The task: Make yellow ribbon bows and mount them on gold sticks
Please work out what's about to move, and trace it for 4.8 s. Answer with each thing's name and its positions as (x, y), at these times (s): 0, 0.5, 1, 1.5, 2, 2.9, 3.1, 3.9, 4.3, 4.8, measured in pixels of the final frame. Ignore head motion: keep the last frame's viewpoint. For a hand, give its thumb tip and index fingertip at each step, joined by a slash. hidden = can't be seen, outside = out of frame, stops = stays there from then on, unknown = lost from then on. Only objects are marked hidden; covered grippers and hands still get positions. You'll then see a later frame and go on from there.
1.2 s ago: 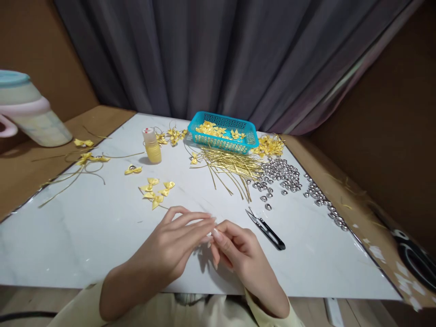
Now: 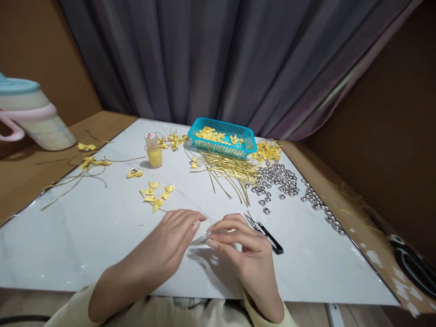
fine pale thread: (206, 234) (217, 236) (224, 235) (223, 240) (224, 247) (228, 254) (227, 255) (225, 256) (222, 253) (222, 252)
left hand: (197, 232)/(208, 228) (226, 249)/(212, 275) (223, 242)/(228, 258) (224, 241)/(222, 263) (223, 244)/(213, 270) (224, 247)/(215, 274) stops
right hand: (210, 240)/(207, 243) (216, 237)/(218, 244) (230, 229)/(230, 240) (231, 227)/(235, 261) (217, 261)/(224, 254) (244, 254)/(241, 262) (221, 271)/(229, 247) (232, 252)/(229, 268) (228, 248)/(230, 266) (229, 244)/(233, 264)

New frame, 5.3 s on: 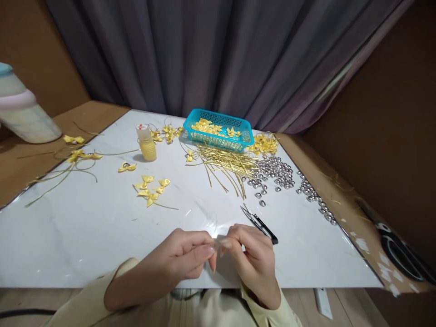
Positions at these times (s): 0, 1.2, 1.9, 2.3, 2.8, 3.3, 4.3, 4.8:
fine pale thread: (218, 246) (223, 245) (228, 251) (227, 249) (230, 247) (227, 250) (225, 249) (229, 246)
left hand: (219, 245)/(211, 270) (225, 263)/(224, 266) (222, 259)/(228, 256) (224, 254)/(223, 266) (223, 250)/(223, 264) (216, 249)/(222, 263) (220, 251)/(216, 268) (219, 247)/(220, 262)
right hand: (224, 235)/(227, 258) (220, 232)/(236, 270) (225, 228)/(239, 269) (222, 229)/(234, 267) (248, 250)/(226, 241) (229, 247)/(233, 263) (227, 232)/(234, 265) (259, 227)/(230, 244)

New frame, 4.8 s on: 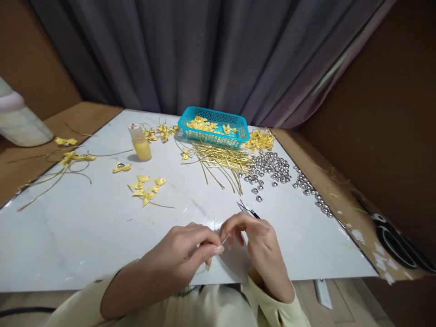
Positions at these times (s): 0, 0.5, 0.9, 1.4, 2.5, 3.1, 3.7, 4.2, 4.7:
fine pale thread: (223, 242) (221, 246) (222, 246) (226, 245) (211, 238) (227, 243) (214, 231) (211, 232) (207, 236)
left hand: (214, 244)/(216, 258) (212, 245)/(218, 258) (213, 245)/(217, 260) (215, 244)/(217, 259) (207, 228)/(218, 233) unknown
right hand: (252, 222)/(225, 240) (223, 237)/(228, 252) (225, 230)/(232, 254) (229, 221)/(243, 260) (212, 224)/(203, 214) (225, 226)/(219, 230) (215, 217)/(206, 216) (214, 219)/(205, 219) (211, 229)/(204, 233)

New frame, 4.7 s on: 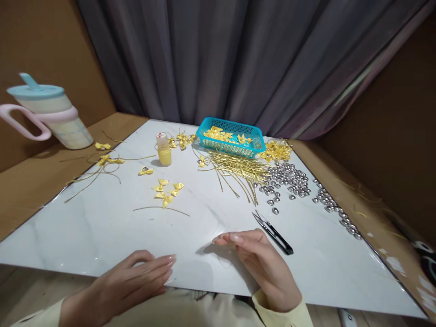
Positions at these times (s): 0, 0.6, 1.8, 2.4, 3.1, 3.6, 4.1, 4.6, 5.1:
fine pale thread: (225, 243) (218, 251) (222, 236) (223, 235) stops
right hand: (230, 236)/(223, 239) (219, 251)/(211, 262) (230, 242)/(228, 271) (233, 241)/(234, 275) (233, 241)/(235, 274) (232, 243)/(235, 275) stops

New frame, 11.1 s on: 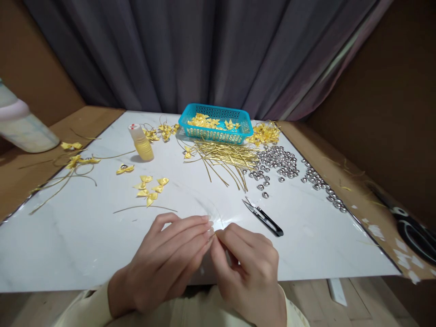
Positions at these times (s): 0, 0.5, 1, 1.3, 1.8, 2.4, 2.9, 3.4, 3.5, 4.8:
fine pale thread: (215, 232) (215, 232) (215, 232) (215, 230) (209, 226) (216, 218) (217, 217) (215, 217) (215, 217) (206, 225)
left hand: (199, 241)/(212, 239) (200, 241)/(211, 238) (199, 243)/(210, 239) (199, 240)/(210, 236) (192, 227)/(204, 227) (192, 223)/(203, 223) (192, 222)/(203, 223) (191, 222)/(204, 224) (191, 223)/(204, 224) (195, 226)/(205, 226)
right hand: (221, 233)/(222, 269) (220, 235)/(224, 270) (220, 234)/(223, 267) (219, 233)/(222, 265) (217, 229)/(221, 257) (226, 220)/(228, 244) (226, 219)/(228, 243) (224, 217)/(223, 238) (224, 217)/(223, 237) (208, 225)/(210, 247)

